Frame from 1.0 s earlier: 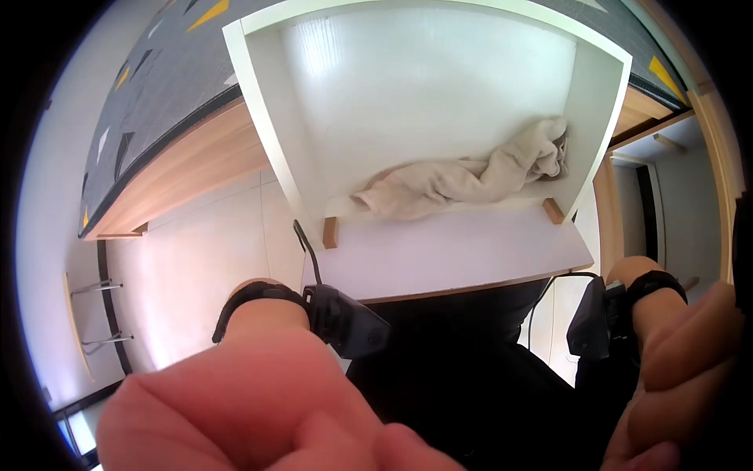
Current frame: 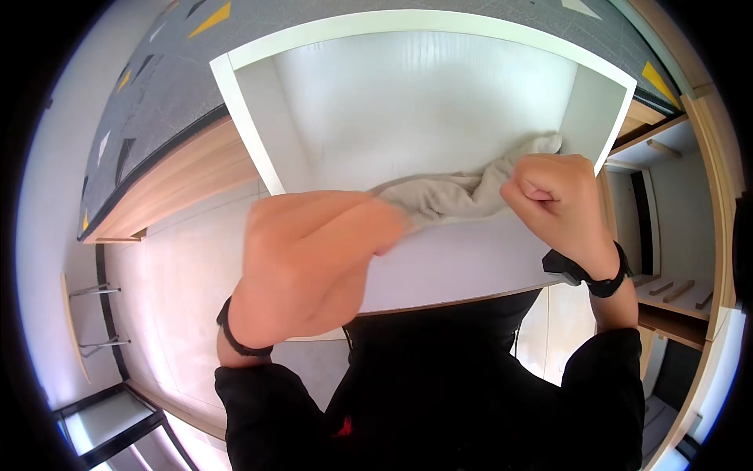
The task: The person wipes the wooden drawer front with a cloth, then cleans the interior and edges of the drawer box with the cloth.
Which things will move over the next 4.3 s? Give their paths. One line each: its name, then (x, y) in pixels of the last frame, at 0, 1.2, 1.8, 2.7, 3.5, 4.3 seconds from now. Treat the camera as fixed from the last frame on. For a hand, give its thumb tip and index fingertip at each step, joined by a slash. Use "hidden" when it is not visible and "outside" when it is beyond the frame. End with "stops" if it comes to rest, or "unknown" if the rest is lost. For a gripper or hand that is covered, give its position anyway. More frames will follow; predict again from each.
beige cloth: (461, 194) (442, 203) (446, 182) (378, 199) (366, 87) (388, 64)
left hand: (338, 244)/(356, 242) (366, 219)/(371, 205) (333, 228)/(353, 216) (236, 221)/(262, 234) (239, 139)/(220, 58) (299, 70)/(323, 8)
right hand: (507, 179)/(546, 194) (495, 211)/(490, 189) (560, 154)/(559, 133) (560, 169)/(541, 135) (550, 65)/outside (442, 27)/outside

